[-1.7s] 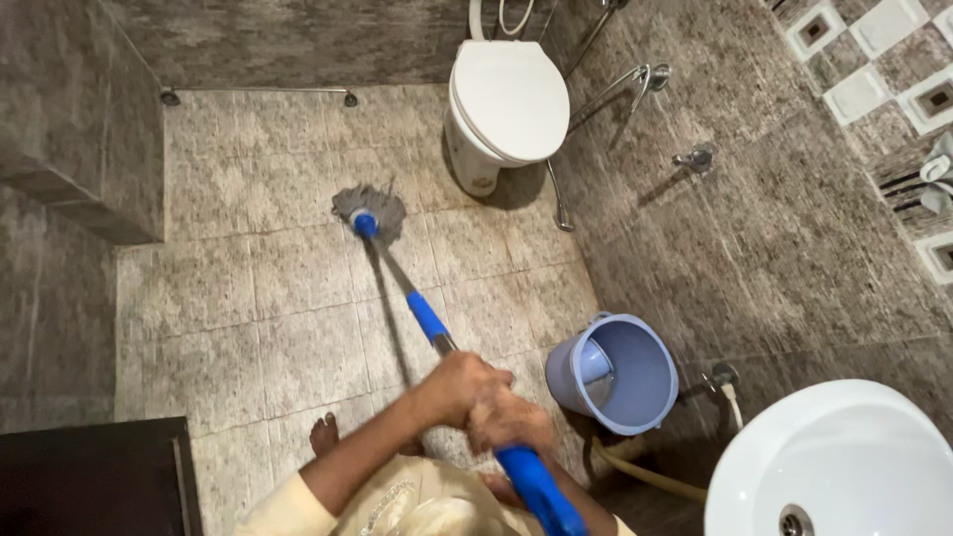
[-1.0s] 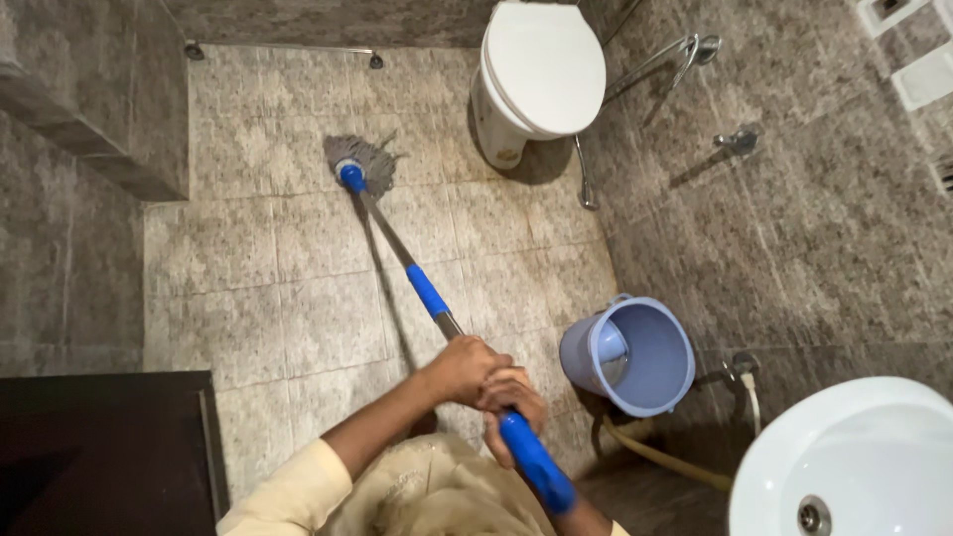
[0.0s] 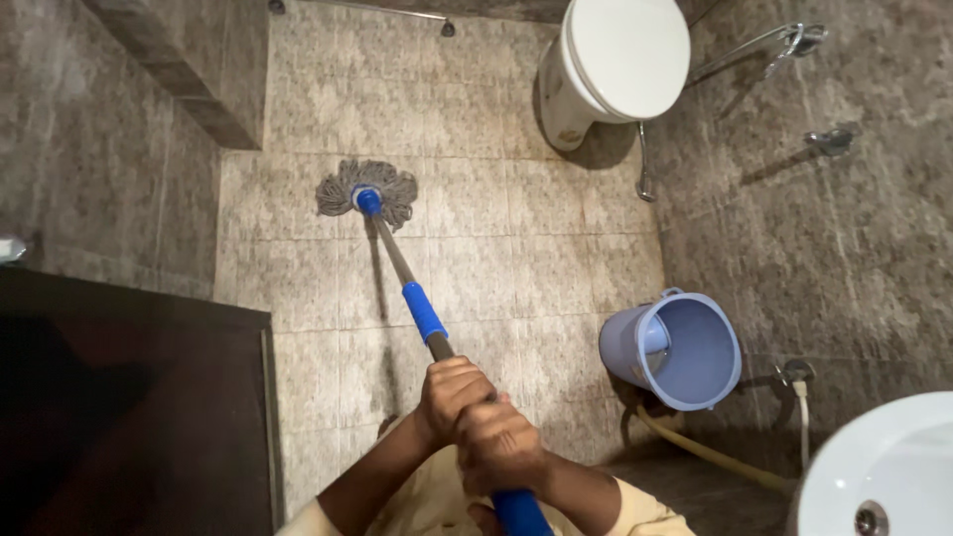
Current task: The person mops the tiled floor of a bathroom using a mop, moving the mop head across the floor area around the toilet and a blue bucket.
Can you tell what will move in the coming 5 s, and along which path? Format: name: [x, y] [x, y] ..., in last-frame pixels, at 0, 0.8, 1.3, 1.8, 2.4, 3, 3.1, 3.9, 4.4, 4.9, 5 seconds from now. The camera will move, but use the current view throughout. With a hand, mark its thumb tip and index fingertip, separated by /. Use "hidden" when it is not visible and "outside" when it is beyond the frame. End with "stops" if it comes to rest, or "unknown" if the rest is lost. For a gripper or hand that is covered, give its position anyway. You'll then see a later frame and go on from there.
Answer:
mop with blue grips and gray string head: [423, 310] [393, 423] [340, 371] [346, 351] [348, 409] [264, 449] [270, 458] [255, 438] [249, 414] [246, 361] [264, 387]
left hand: [499, 388]/[484, 395] [479, 494]/[465, 498] [440, 418]/[425, 428] [428, 408]/[414, 412] [428, 488]/[419, 499] [395, 499]/[374, 504] [394, 521]/[380, 519] [373, 517]/[357, 521] [370, 488]/[349, 498] [346, 430]/[333, 431] [366, 448]/[352, 452]
right hand: [461, 465]/[472, 465] outside outside [391, 476]/[399, 472] [406, 504]/[417, 513] outside outside outside outside [305, 520]/[289, 525] outside

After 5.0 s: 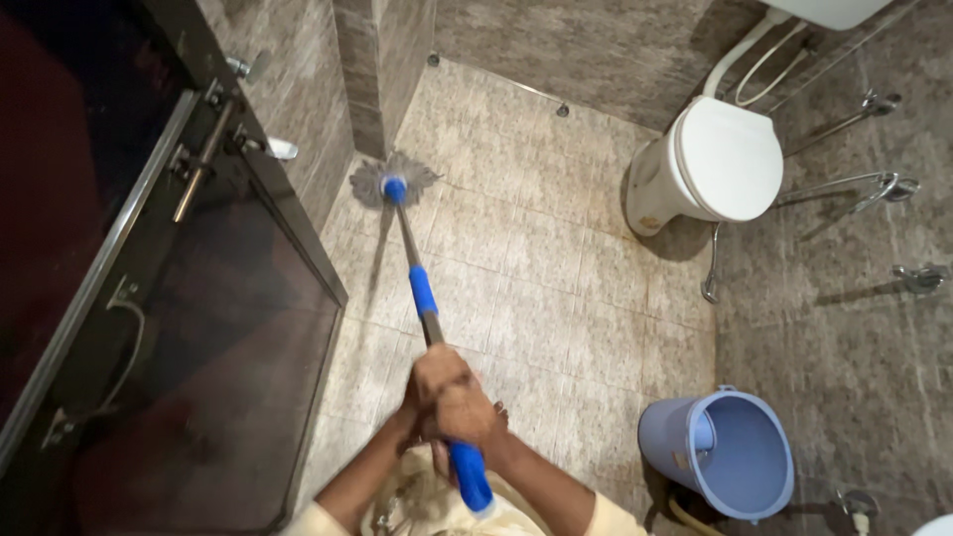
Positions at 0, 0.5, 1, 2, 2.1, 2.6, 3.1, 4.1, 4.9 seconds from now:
mop with blue grips and gray string head: [423, 290] [427, 275] [445, 319] [451, 172] [458, 150] [489, 161] [499, 107] [524, 160] [503, 210]
left hand: [470, 372]/[459, 371] [466, 357]/[457, 356] [489, 369]/[478, 371] [465, 245]/[465, 240] [463, 224]/[467, 216] [505, 233]/[499, 228] [505, 177]/[507, 173] [546, 232]/[532, 230] [510, 280]/[501, 275]
right hand: [441, 433]/[431, 430] [439, 401]/[429, 400] [456, 461]/[456, 464] [449, 281]/[445, 271] [451, 246]/[443, 233] [481, 251]/[485, 252] [495, 183]/[490, 175] [520, 222]/[528, 223] [481, 283]/[487, 283]

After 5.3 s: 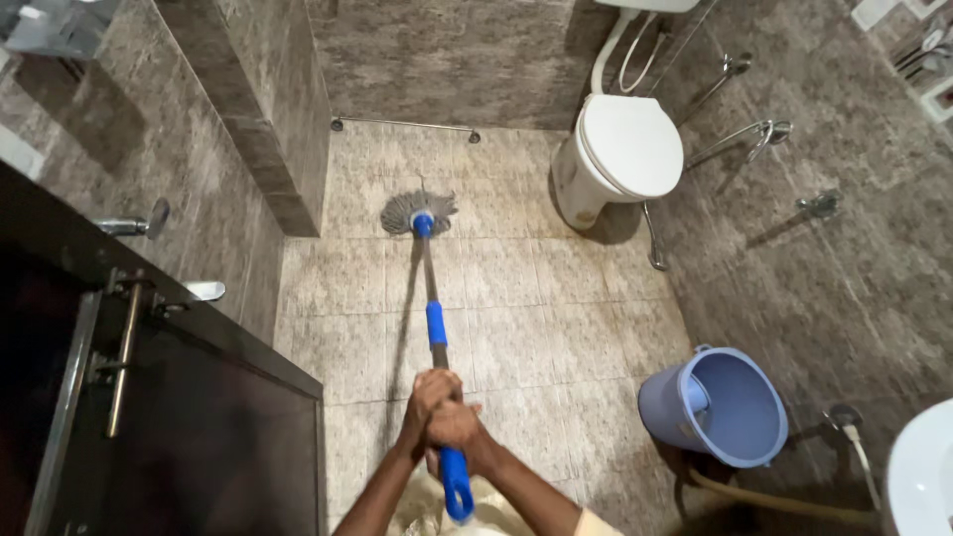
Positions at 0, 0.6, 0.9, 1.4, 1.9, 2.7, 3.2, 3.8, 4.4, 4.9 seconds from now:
mop with blue grips and gray string head: [436, 325] [438, 332] [496, 444] outside outside outside outside outside outside outside
left hand: [472, 403]/[457, 393] [467, 413]/[457, 407] outside outside outside outside outside outside outside outside
right hand: [433, 444]/[436, 441] [436, 463]/[435, 459] outside outside outside outside outside outside outside outside

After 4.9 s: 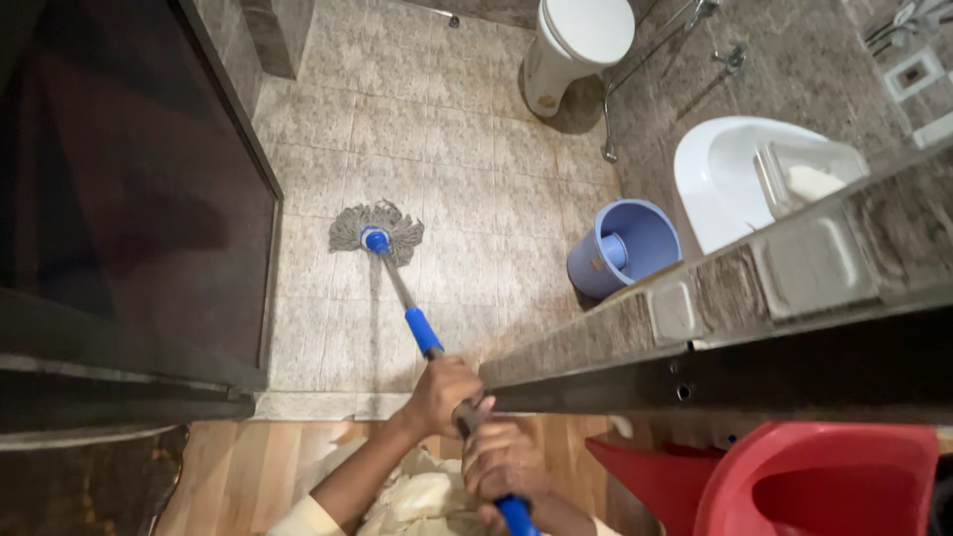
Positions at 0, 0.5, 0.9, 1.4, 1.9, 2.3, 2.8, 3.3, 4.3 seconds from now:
mop with blue grips and gray string head: [423, 331] [364, 228] [348, 239] [343, 218] [352, 185] [348, 232] [375, 212] [391, 235] [414, 230]
left hand: [492, 398]/[466, 403] [406, 302]/[396, 295] [396, 345]/[388, 337] [400, 311]/[394, 315] [386, 269]/[383, 260] [395, 333]/[388, 332] [398, 299]/[398, 292] [410, 327]/[404, 322] [412, 324]/[411, 319]
right hand: [477, 499]/[484, 489] [367, 328]/[377, 330] [342, 365]/[351, 365] [328, 328]/[339, 335] [351, 287]/[354, 284] [324, 356]/[334, 363] [354, 326]/[356, 326] [366, 339]/[370, 343] [366, 341]/[370, 338]

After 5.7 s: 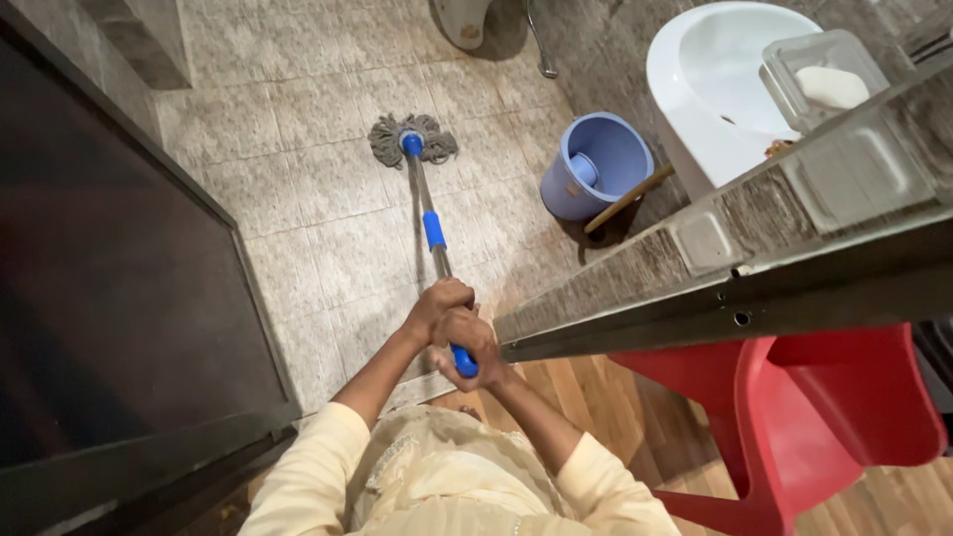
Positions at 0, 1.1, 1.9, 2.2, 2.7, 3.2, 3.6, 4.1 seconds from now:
mop with blue grips and gray string head: [433, 231] [455, 272] [468, 270] [464, 226] [486, 274] [482, 235] [481, 249] [498, 267]
left hand: [477, 317]/[469, 313] [463, 419]/[492, 383] [500, 400]/[526, 378] [482, 318]/[497, 313] [523, 405]/[538, 387] [516, 328]/[520, 324] [495, 353]/[512, 339] [539, 395]/[540, 374]
right hand: [441, 359]/[448, 348] [485, 463]/[488, 446] [534, 467]/[515, 455] [479, 341]/[478, 344] [520, 445]/[525, 446] [492, 339]/[508, 356] [476, 374]/[487, 372] [524, 420]/[541, 435]

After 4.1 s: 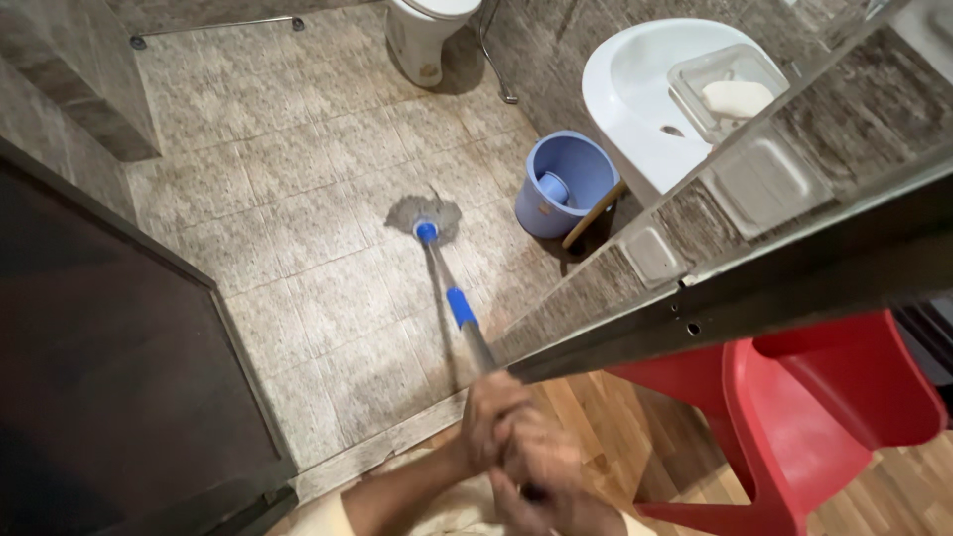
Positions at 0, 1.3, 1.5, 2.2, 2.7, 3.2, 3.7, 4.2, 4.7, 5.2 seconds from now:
mop with blue grips and gray string head: [460, 307] [479, 238] [487, 282] [490, 266] [487, 262] [493, 305] [483, 275] [457, 265] [476, 311] [495, 295]
left hand: [518, 430]/[519, 407] [509, 326]/[506, 321] [527, 391]/[529, 375] [503, 367]/[519, 348] [508, 365]/[509, 348] [523, 442]/[546, 409] [541, 389]/[540, 380] [493, 368]/[497, 352] [563, 469]/[563, 421] [621, 424]/[593, 405]
right hand: [492, 462]/[513, 476] [469, 325]/[490, 339] [494, 426]/[524, 441] [476, 389]/[497, 405] [470, 368]/[487, 380] [510, 465]/[529, 467] [502, 395]/[522, 411] [465, 377]/[476, 388] [549, 456]/[565, 458] [593, 434]/[593, 422]

